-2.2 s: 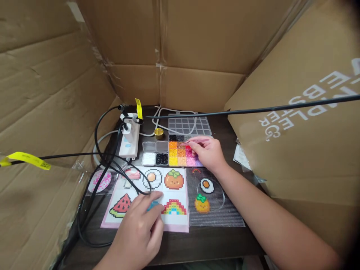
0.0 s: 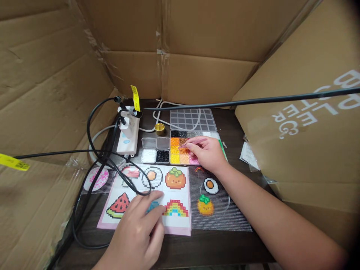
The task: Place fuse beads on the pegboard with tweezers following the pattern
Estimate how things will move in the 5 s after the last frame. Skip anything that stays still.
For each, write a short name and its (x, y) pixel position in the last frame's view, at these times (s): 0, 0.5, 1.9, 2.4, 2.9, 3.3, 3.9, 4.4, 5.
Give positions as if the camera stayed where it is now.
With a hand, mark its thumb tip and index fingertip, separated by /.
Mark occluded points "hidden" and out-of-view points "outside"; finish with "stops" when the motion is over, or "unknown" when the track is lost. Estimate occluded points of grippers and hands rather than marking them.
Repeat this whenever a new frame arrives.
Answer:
pink tweezers: (192, 142) (194, 138) (219, 172) (220, 171) (220, 169) (218, 169) (225, 163) (195, 140) (194, 144)
right hand: (185, 143)/(185, 146) (190, 141)/(189, 143) (211, 171)/(206, 170) (211, 169)/(208, 170) (212, 167)/(208, 168) (212, 168)/(208, 168) (218, 162)/(214, 162) (188, 142)/(187, 143) (185, 146)/(185, 149)

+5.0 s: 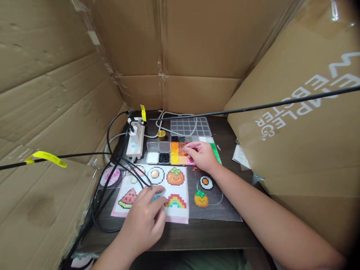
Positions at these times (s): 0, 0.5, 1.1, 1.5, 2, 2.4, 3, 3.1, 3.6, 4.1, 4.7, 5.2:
pink tweezers: (190, 146) (190, 146) (226, 158) (215, 166) (213, 166) (213, 166) (215, 164) (216, 163) (190, 143) (189, 145) (189, 146) (200, 141)
right hand: (183, 148)/(183, 151) (183, 148)/(184, 150) (219, 155)/(215, 156) (208, 164)/(206, 166) (207, 164)/(205, 166) (206, 164)/(205, 166) (209, 162)/(206, 164) (209, 161)/(207, 163) (185, 145)/(184, 146) (183, 146)/(182, 149) (183, 147)/(183, 150) (193, 140)/(191, 142)

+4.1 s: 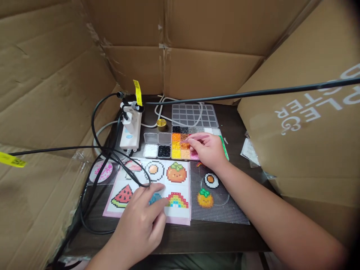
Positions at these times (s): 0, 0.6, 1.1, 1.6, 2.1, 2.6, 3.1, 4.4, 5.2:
pink tweezers: (193, 138) (193, 139) (209, 134) (228, 164) (225, 165) stops
right hand: (187, 139)/(185, 141) (186, 140)/(186, 143) (201, 132)/(198, 135) (221, 162)/(217, 164) (218, 162)/(213, 164) stops

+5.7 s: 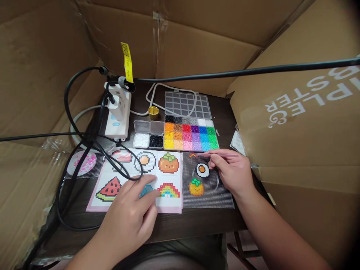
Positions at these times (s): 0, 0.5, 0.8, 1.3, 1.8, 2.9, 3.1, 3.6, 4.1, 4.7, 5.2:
pink tweezers: (216, 154) (222, 152) (214, 155) (212, 154) (212, 154) (197, 126) (195, 128) (186, 130) (186, 131) (196, 126) (225, 155)
right hand: (210, 153)/(206, 153) (217, 151)/(212, 149) (208, 152)/(205, 153) (206, 152)/(202, 154) (207, 152)/(202, 153) (191, 125)/(188, 128) (188, 127)/(186, 129) (180, 130)/(178, 133) (179, 131)/(178, 135) (190, 125)/(187, 128) (219, 152)/(215, 152)

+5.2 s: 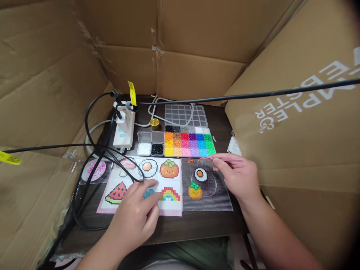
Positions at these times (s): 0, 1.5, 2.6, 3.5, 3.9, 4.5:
pink tweezers: (218, 159) (212, 161) (211, 160) (212, 160) (212, 160) (219, 156)
right hand: (213, 157)/(210, 157) (206, 160)/(202, 160) (206, 159)/(202, 160) (206, 158)/(202, 159) (206, 158)/(203, 159) (213, 155)/(212, 155)

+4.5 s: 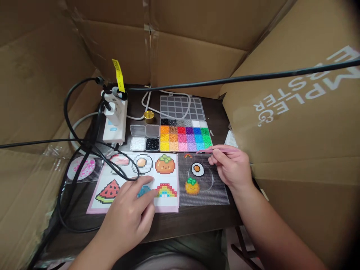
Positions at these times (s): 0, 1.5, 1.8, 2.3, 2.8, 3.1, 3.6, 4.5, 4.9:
pink tweezers: (217, 151) (186, 130) (186, 130) (186, 131) (210, 131) (221, 151) (207, 134) (180, 127) (180, 127)
right hand: (211, 150)/(210, 150) (178, 132)/(178, 134) (179, 132)/(178, 134) (179, 131)/(178, 134) (204, 129)/(200, 132) (214, 147)/(210, 150) (200, 134)/(197, 136) (174, 128)/(174, 129) (172, 128)/(173, 130)

